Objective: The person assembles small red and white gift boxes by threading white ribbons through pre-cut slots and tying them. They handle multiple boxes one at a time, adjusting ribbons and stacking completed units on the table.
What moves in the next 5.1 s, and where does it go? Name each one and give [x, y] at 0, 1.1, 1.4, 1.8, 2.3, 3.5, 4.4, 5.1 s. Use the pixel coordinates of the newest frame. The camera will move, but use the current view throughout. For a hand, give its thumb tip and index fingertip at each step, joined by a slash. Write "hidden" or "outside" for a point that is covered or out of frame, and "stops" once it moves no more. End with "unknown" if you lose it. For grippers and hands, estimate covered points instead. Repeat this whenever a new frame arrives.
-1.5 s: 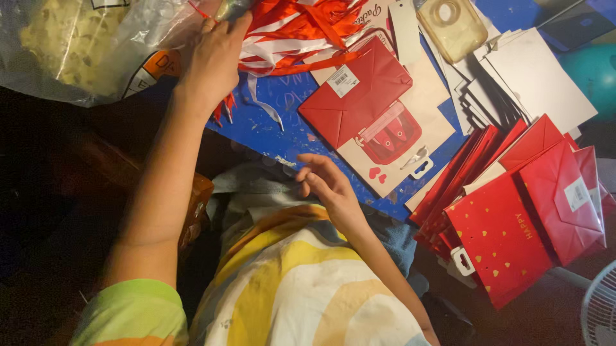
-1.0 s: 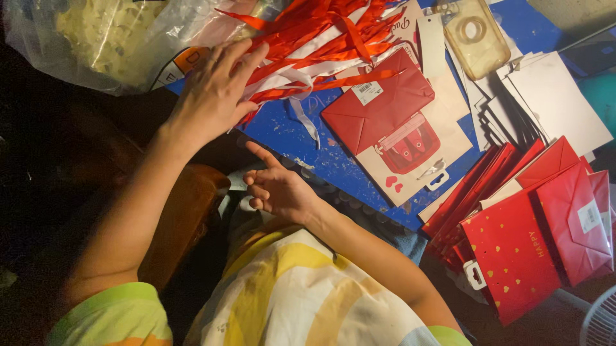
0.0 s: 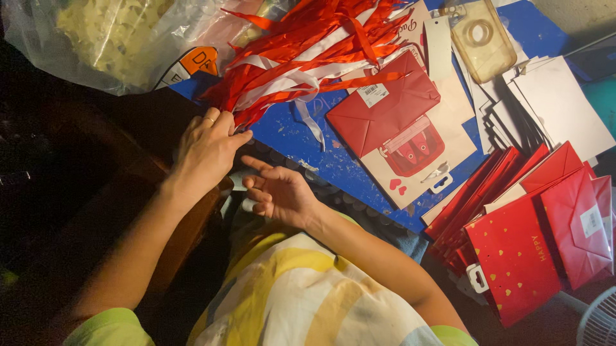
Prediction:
red and cream Packed with Love gift bag: [400, 129] [390, 124] [396, 127] [395, 131] [447, 134] [452, 108] [479, 92] [451, 122]
white cardboard insert: hidden hidden hidden hidden hidden hidden outside [561, 105]
white ribbon handle: [435, 172] [431, 171] [439, 164] [442, 179] [466, 166] hidden hidden hidden
left hand: [243, 141]/[248, 137] [433, 181]/[432, 163] [430, 168]/[424, 163] [430, 187]/[430, 180] [441, 196]/[474, 157] [520, 69]/[541, 59] [453, 62]/[513, 57] [425, 235]/[453, 225]
right hand: [265, 172]/[241, 158] [413, 197]/[442, 181] [420, 188]/[451, 172] [428, 176]/[420, 170] [464, 190]/[453, 165] [432, 54]/[435, 48] outside [530, 144]/[520, 131]

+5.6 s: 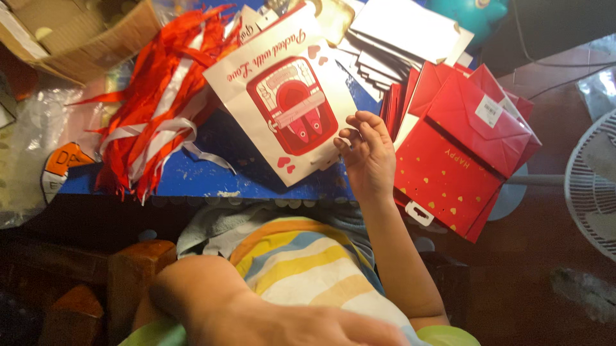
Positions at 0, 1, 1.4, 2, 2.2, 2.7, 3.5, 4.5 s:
white ribbon handle: hidden [320, 150] [323, 143] [322, 137] [316, 138] [308, 137] [300, 139] [303, 131]
right hand: [366, 125]/[361, 117] [332, 162]/[359, 132] [340, 157]/[363, 131] [335, 144]/[331, 131] [333, 142]/[332, 131] [321, 144]/[322, 135] [321, 137]/[318, 136] [326, 138]/[321, 131]

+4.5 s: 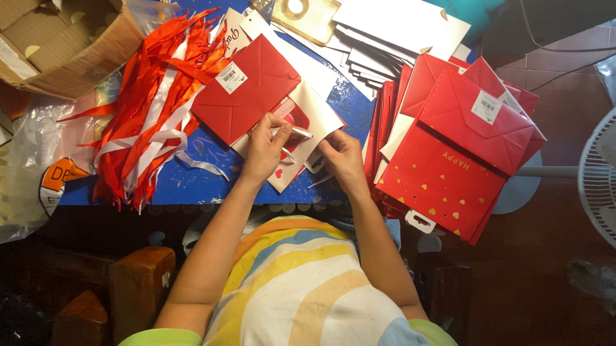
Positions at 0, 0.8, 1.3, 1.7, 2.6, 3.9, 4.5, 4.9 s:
white ribbon handle: [294, 135] [288, 129] [287, 129] [287, 126] [279, 127] [277, 113] stops
left hand: [294, 125]/[292, 127] [302, 128]/[296, 126] [305, 132]/[302, 132] [309, 137]/[306, 132] [308, 134]/[304, 131] [304, 131]/[303, 133] [304, 132]/[302, 134] [300, 135]/[300, 131]

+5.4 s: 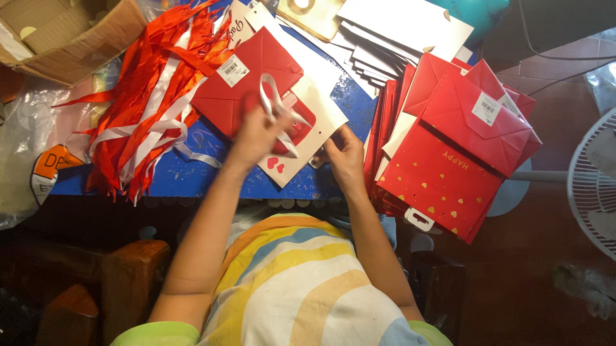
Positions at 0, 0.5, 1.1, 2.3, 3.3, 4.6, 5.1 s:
white ribbon handle: [274, 106] [265, 99] [262, 90] [280, 110] [288, 117] [285, 138] [304, 144]
left hand: [284, 108]/[282, 107] [298, 163]/[291, 153] [302, 147]/[288, 147] stops
right hand: [323, 134]/[321, 124] [324, 131]/[320, 127] [302, 155]/[302, 144] [317, 151]/[315, 144] [303, 153]/[306, 142] [312, 144]/[315, 142] [303, 153]/[308, 143]

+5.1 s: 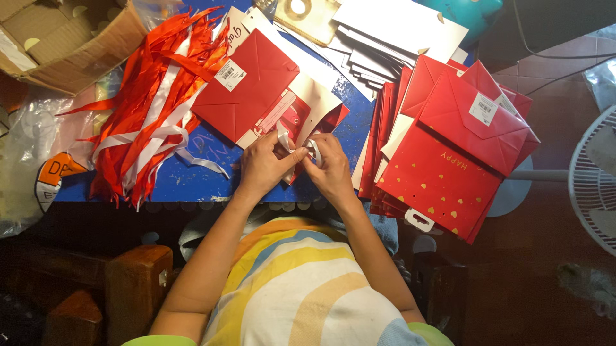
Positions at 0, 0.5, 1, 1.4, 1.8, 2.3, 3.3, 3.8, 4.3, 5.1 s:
white ribbon handle: [303, 147] [321, 140] [313, 154] [334, 148] [326, 149] [328, 153] [339, 157] [340, 147] [313, 168] [132, 95]
left hand: [305, 152]/[289, 150] [307, 152]/[288, 153] [305, 152]/[289, 150] [301, 151]/[296, 145] [299, 149]/[298, 143] [296, 144]/[295, 144] [311, 161]/[303, 142] [293, 139]/[293, 135] [304, 167]/[308, 146] [103, 139]/[27, 135]
right hand: [303, 156]/[307, 146] [317, 143]/[321, 138] [308, 156]/[311, 147] [323, 140]/[325, 141] [325, 144]/[321, 136] [323, 142]/[319, 144] [336, 144]/[333, 146] [346, 139]/[336, 140] [305, 159]/[299, 151] [261, 92]/[251, 75]

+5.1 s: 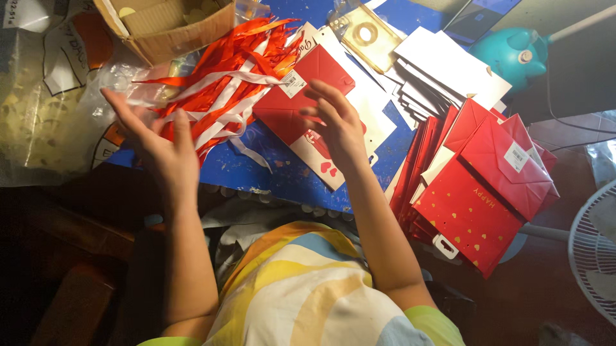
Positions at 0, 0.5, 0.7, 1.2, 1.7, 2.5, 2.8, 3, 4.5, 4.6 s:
red and cream Packed with Love gift bag: [322, 115] [321, 113] [321, 107] [360, 102] [317, 133] [315, 134] stops
left hand: [176, 112]/[114, 94] [342, 186]/[339, 144] [330, 174]/[330, 158] [339, 155]/[344, 147] [364, 149]/[361, 138] [363, 144]/[360, 142] [361, 151]/[361, 149] [360, 157]/[359, 155] [360, 148]/[352, 148] [362, 143]/[353, 137]
right hand: [324, 101]/[317, 84] [380, 153]/[385, 137] [369, 165]/[370, 138] [401, 159]/[398, 158] [366, 163]/[372, 148] [368, 141]/[366, 136] [367, 143]/[363, 140] [368, 143]/[363, 140] [364, 150]/[363, 141] [363, 151]/[363, 140]

